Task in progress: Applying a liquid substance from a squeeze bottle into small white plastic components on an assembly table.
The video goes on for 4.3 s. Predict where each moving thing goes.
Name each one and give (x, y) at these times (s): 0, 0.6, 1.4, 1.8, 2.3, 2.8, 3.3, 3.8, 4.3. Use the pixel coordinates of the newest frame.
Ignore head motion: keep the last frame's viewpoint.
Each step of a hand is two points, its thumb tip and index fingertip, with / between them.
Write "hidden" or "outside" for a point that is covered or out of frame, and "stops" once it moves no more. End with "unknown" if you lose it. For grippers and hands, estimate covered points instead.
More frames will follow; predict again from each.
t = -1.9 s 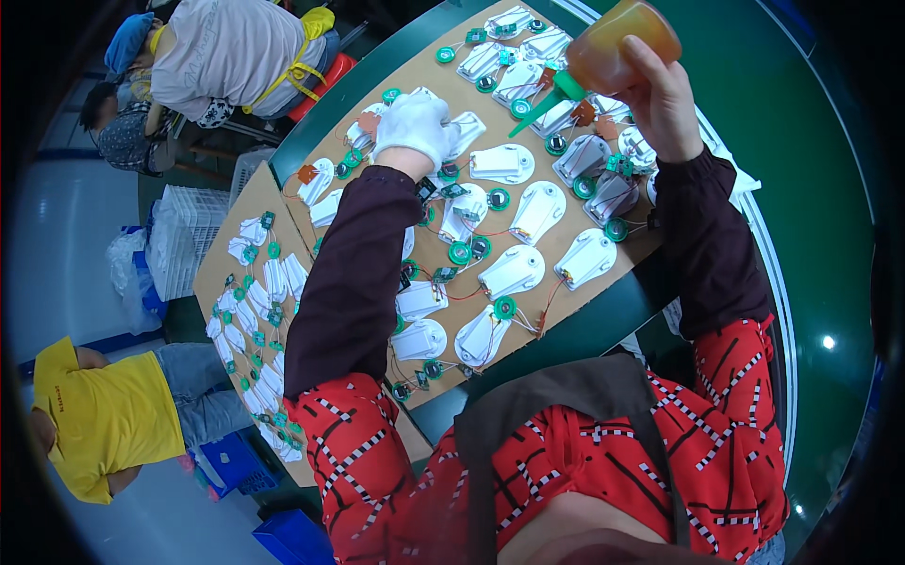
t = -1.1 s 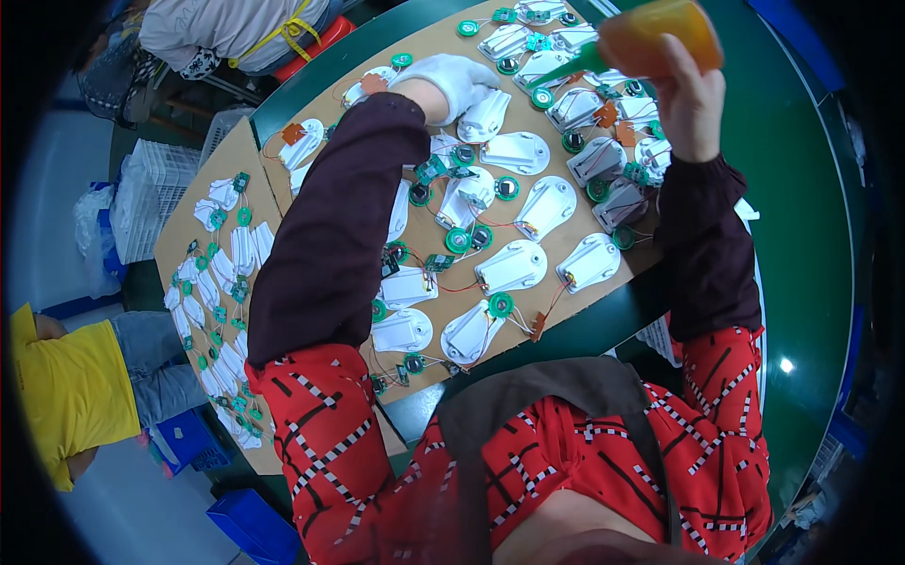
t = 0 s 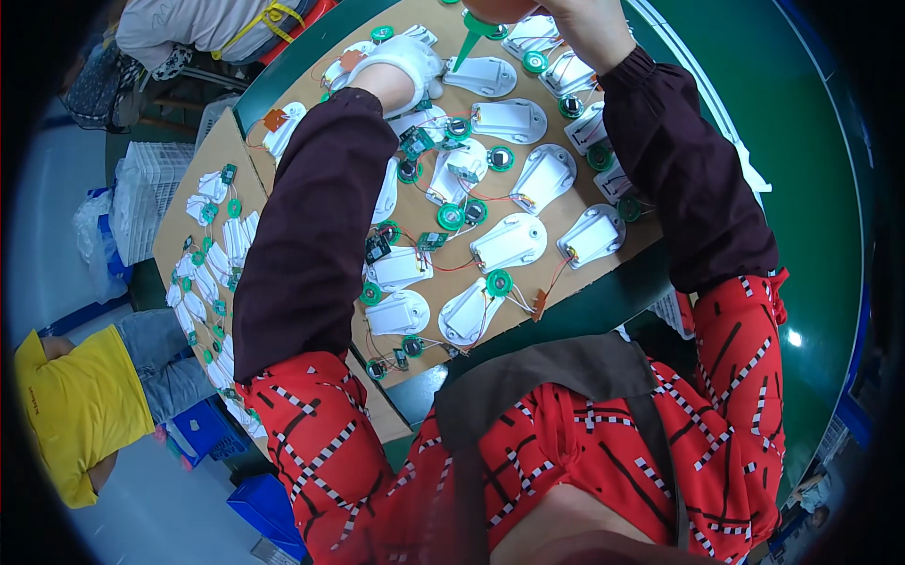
amber squeeze bottle with green nozzle: (495, 8) (497, 8) (495, 7) (483, 11) (495, 10) outside (748, 7) outside outside
left hand: (430, 75)/(431, 76) (436, 75)/(445, 73) (437, 83)/(442, 70) (432, 83)/(438, 72) (435, 81)/(435, 70) (439, 77)/(439, 69) (406, 33)/(397, 31) (395, 45)/(389, 43) (410, 24)/(399, 22)

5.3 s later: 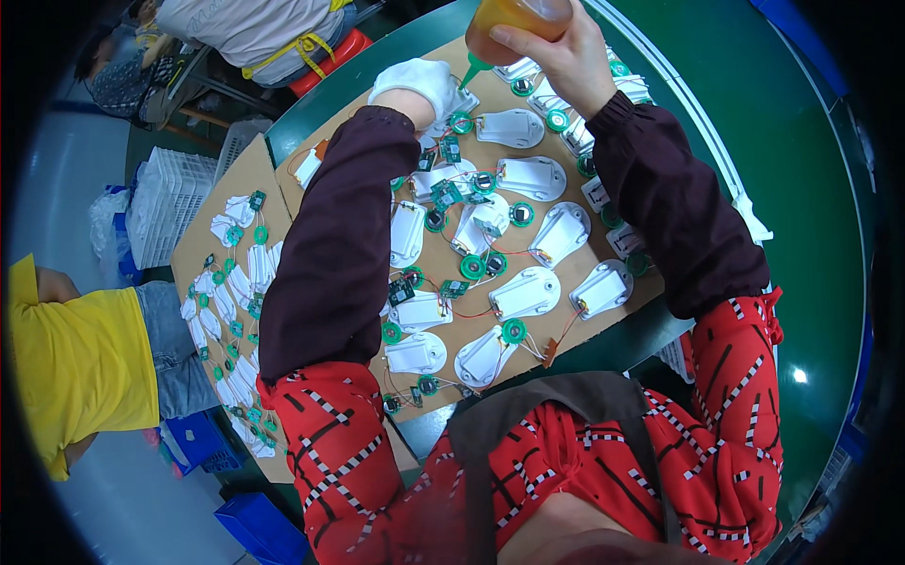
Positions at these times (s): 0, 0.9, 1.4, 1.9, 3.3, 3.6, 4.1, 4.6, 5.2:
amber squeeze bottle with green nozzle: (515, 25) (502, 36) (514, 36) (526, 30) (830, 385) (799, 361) (783, 322) (779, 309) (744, 241)
left hand: (456, 87)/(435, 91) (465, 101)/(432, 97) (462, 102)/(434, 97) (465, 101)/(437, 94) (387, 84)/(372, 67) (509, 123)/(484, 88) (624, 222)/(611, 200) (619, 197)/(608, 187) (610, 204)/(604, 207)
right hand: (499, 32)/outside (485, 52)/outside (497, 54)/outside (506, 40)/outside (837, 403)/(838, 374) (805, 379)/(804, 349) (793, 338)/(784, 304) (793, 322)/(782, 285) (738, 252)/(750, 220)

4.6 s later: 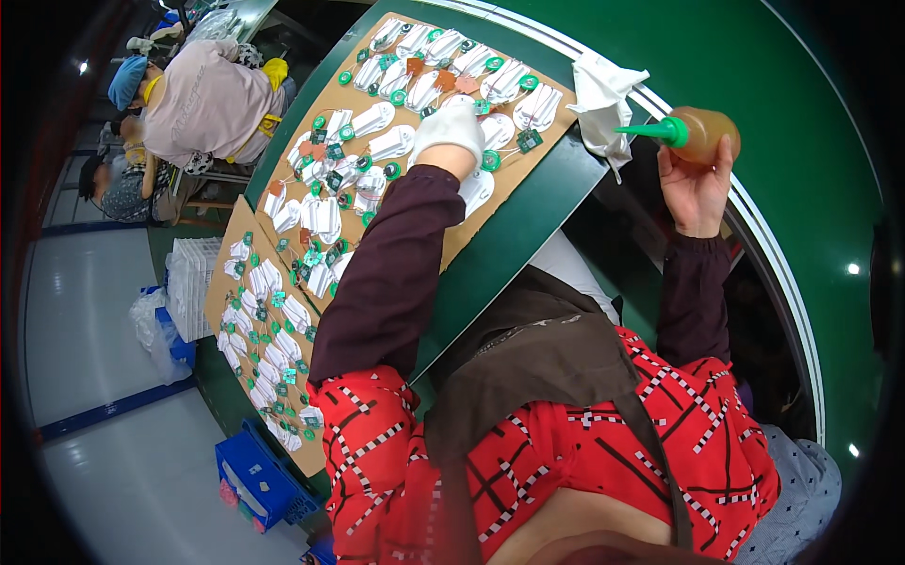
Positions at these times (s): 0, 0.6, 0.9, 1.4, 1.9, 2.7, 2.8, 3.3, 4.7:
amber squeeze bottle with green nozzle: (701, 137) (551, 78) (527, 82) (514, 102) (522, 100) (525, 115) (525, 115) (537, 96) (532, 117)
left hand: (468, 122)/(462, 121) (460, 131)/(461, 136) (457, 131)/(454, 136) (458, 131)/(448, 134) (462, 133)/(452, 132) (461, 136)/(451, 137) stops
right hand: (723, 139)/(692, 113) (542, 88)/(552, 59) (520, 98)/(526, 52) (500, 123)/(509, 65) (507, 120)/(514, 65) (528, 162)/(541, 80) (508, 156)/(523, 78) (523, 117)/(528, 70) (521, 144)/(530, 94)

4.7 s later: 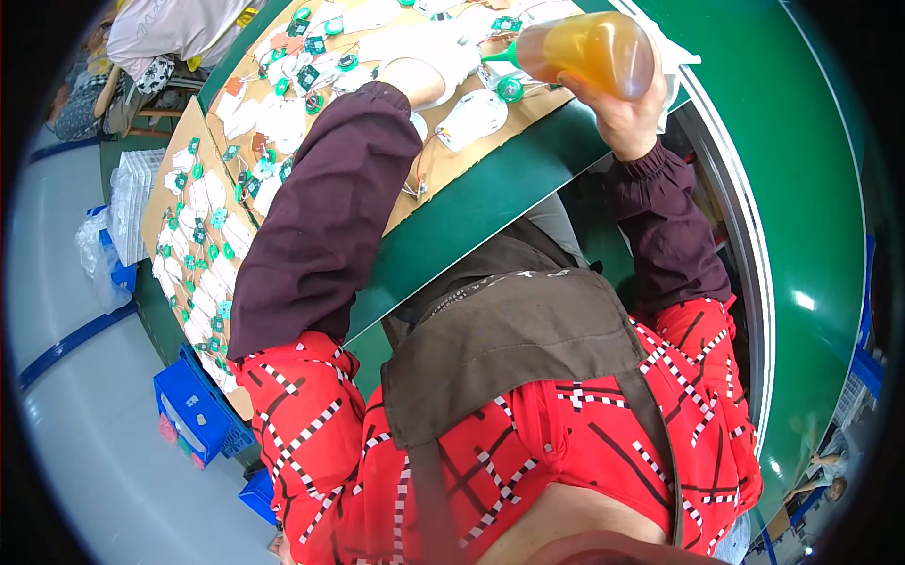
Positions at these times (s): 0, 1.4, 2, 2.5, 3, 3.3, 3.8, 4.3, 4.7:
amber squeeze bottle with green nozzle: (584, 54) (785, 116) (696, 46) outside outside outside outside outside outside
left hand: (476, 56)/(459, 56) (432, 21)/(426, 20) (480, 11)/outside (439, 23)/(431, 30) (433, 27)/(429, 30) (437, 23)/(433, 32) (436, 22)/(426, 25) (438, 22)/(424, 26) (438, 22)/(431, 31)
right hand: (563, 79)/(589, 30) (814, 155)/(791, 92) (722, 60)/(708, 26) (547, 1)/outside (521, 6)/outside (514, 13)/outside (531, 14)/outside (537, 9)/outside outside

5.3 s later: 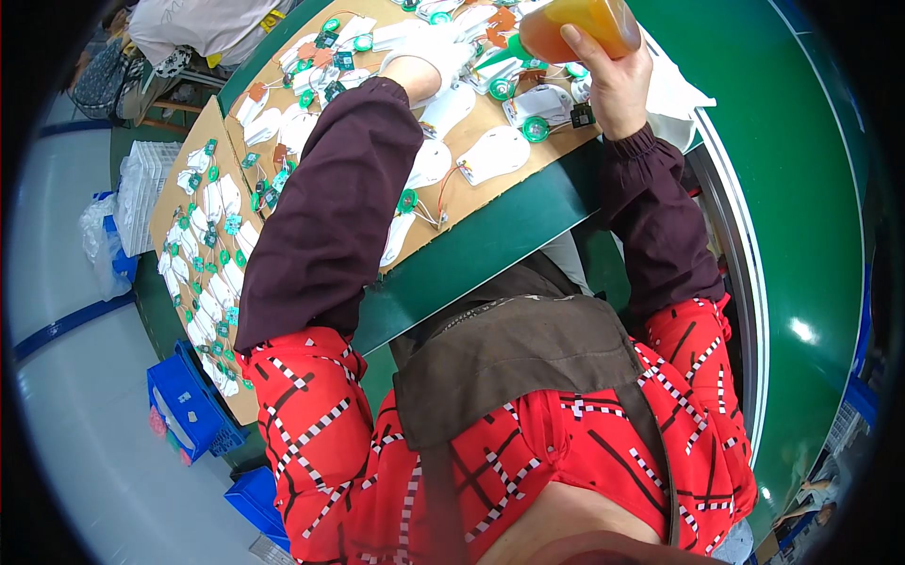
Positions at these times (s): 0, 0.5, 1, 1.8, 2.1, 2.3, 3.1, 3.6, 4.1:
amber squeeze bottle with green nozzle: (578, 27) (590, 44) (661, 45) (580, 25) (576, 23) (571, 21) (719, 30) (601, 25) (577, 19)
left hand: (461, 51)/(457, 52) (460, 50)/(457, 54) (465, 50)/(458, 56) (457, 62)/(465, 59) (453, 67)/(466, 60) (452, 65)/(464, 60) (466, 53)/(461, 55) (451, 66)/(453, 64) (458, 83)/(454, 77)
right hand: (567, 32)/(580, 3) (581, 57)/(601, 24) (681, 53)/(682, 21) (595, 46)/(593, 0) (568, 30)/outside (564, 30)/outside (739, 51)/(744, 13) (604, 29)/(602, 5) (568, 29)/outside

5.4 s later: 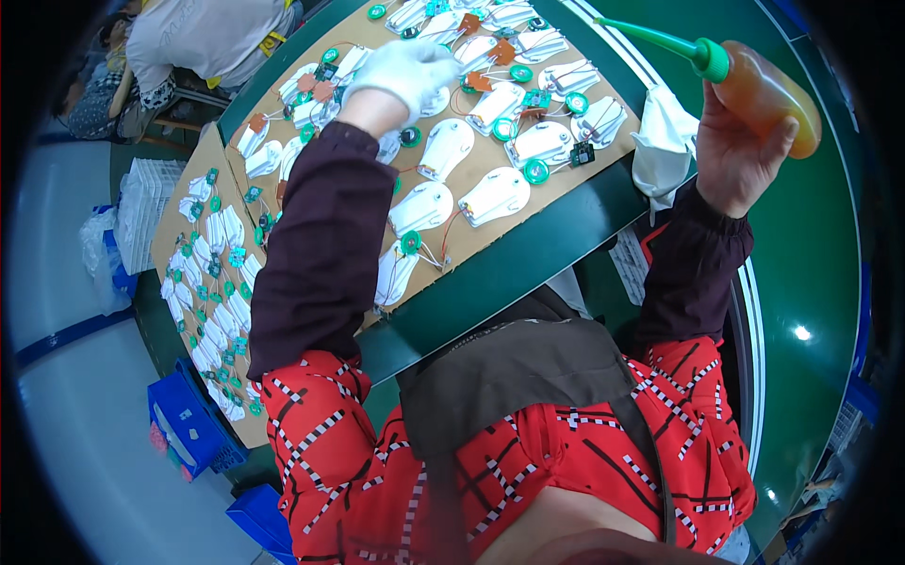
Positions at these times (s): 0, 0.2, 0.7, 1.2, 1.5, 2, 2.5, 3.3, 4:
amber squeeze bottle with green nozzle: (764, 99) (746, 91) (657, 36) (545, 11) (529, 20) (537, 54) (563, 30) (755, 50) outside
left hand: (456, 71)/(445, 63) (463, 47)/(449, 42) (448, 51)/(442, 49) (439, 61)/(438, 62) (442, 61)/(441, 62) (448, 64)/(447, 64) (451, 63)/(450, 61) (425, 33)/(425, 28) (429, 40)/(421, 37)
right hand: (794, 133)/(773, 76) (773, 115)/(752, 72) (668, 41)/(654, 13) (535, 20)/outside (515, 43)/outside (519, 87)/(542, 14) (550, 50)/(577, 9) (783, 78)/(763, 30) outside

